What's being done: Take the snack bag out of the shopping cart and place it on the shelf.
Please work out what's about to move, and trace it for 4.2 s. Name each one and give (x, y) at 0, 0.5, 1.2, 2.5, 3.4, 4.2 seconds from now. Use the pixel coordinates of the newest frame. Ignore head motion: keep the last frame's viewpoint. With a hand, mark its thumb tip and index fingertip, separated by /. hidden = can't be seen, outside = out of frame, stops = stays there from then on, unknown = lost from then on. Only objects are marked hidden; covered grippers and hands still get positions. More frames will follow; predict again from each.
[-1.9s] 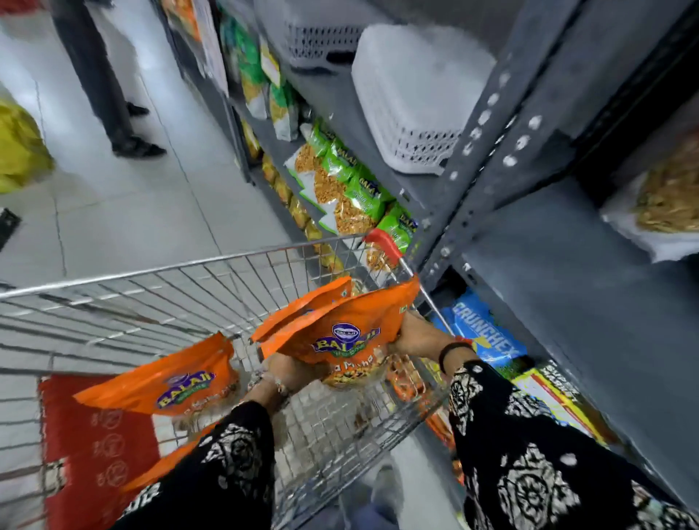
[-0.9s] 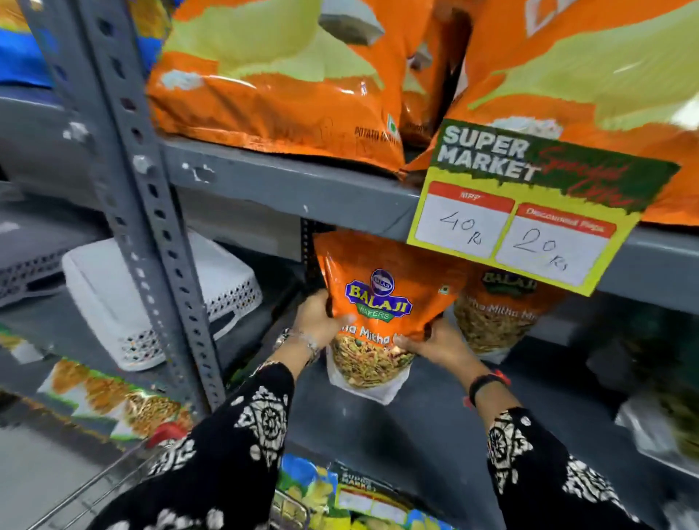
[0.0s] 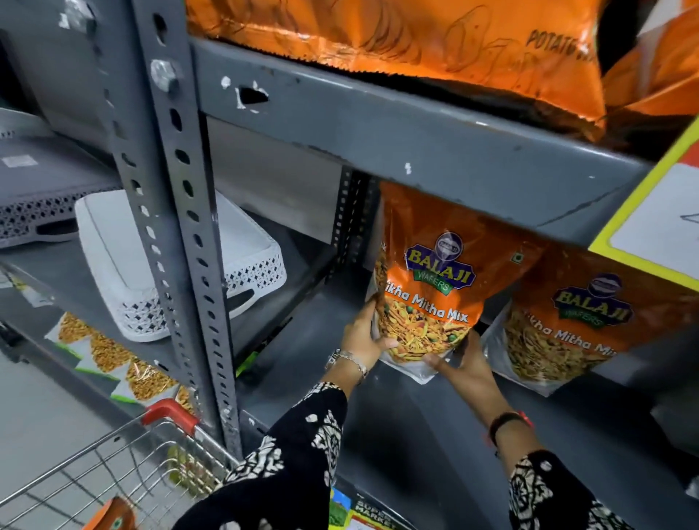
orange Balaji Tikha Mitha Mix bag: (112, 516) (112, 516) (112, 516) (99, 448) (583, 374) (594, 382)
left hand: (394, 345)/(375, 299) (291, 429)/(273, 380) outside outside/(59, 524) (544, 428)/(510, 371) (561, 427)/(523, 367)
right hand: (421, 355)/(446, 324) (367, 406)/(390, 375) outside/(156, 522) outside/(159, 477) (584, 452)/(601, 401) (576, 444)/(607, 406)

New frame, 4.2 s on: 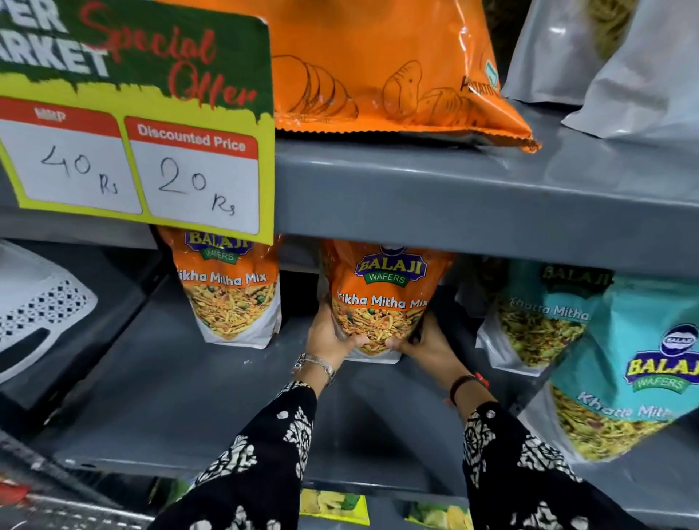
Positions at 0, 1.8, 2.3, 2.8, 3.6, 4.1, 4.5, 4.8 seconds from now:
orange Balaji Tikha Mitha Mix bag: hidden outside outside outside (275, 316) (282, 326) stops
right hand: (380, 346)/(405, 307) outside outside outside (293, 366)/(317, 310) (300, 401)/(340, 328) outside/(209, 487) outside

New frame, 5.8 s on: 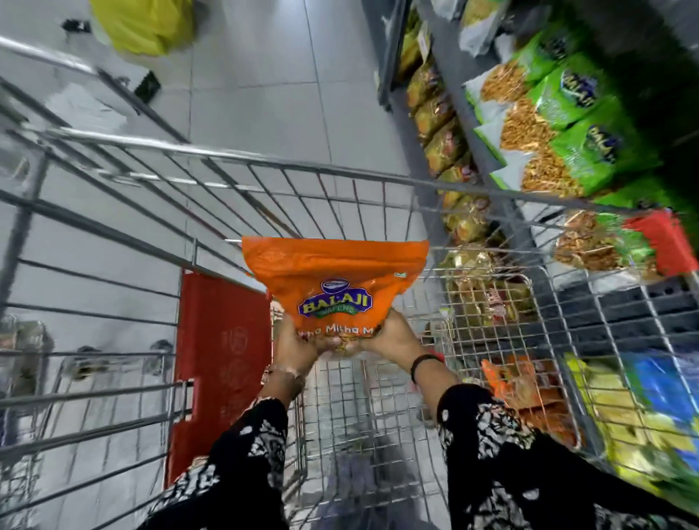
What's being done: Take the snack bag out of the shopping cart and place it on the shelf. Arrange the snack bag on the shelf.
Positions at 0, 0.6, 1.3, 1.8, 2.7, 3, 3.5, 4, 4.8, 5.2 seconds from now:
left hand: (340, 344)/(312, 311) outside unknown
right hand: (346, 348)/(356, 312) outside unknown

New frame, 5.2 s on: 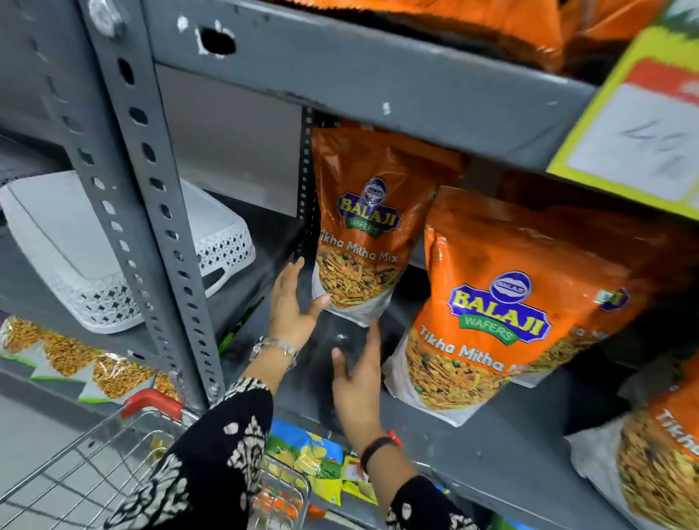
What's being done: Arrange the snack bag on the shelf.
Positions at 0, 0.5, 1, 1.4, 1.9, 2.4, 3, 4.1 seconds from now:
orange Balaji Tikha Mitha Mix bag: (494, 311) (493, 318) (470, 315) (361, 284) (342, 273) (340, 280) stops
orange Balaji Tikha Mitha Mix bag: (653, 454) (653, 454) (653, 454) (653, 454) (653, 454) (653, 454) (653, 454) (564, 362)
left hand: (326, 296)/(301, 259) (447, 380)/(404, 299) (428, 357)/(406, 300) (327, 338)/(313, 285) (310, 328)/(295, 279) (306, 339)/(268, 285) (580, 453)/(553, 380) (580, 418)/(536, 348)
right hand: (333, 347)/(368, 312) (461, 400)/(521, 357) (449, 386)/(481, 333) (348, 361)/(386, 311) (330, 356)/(370, 310) (347, 372)/(402, 322) outside (618, 446)/(627, 412)

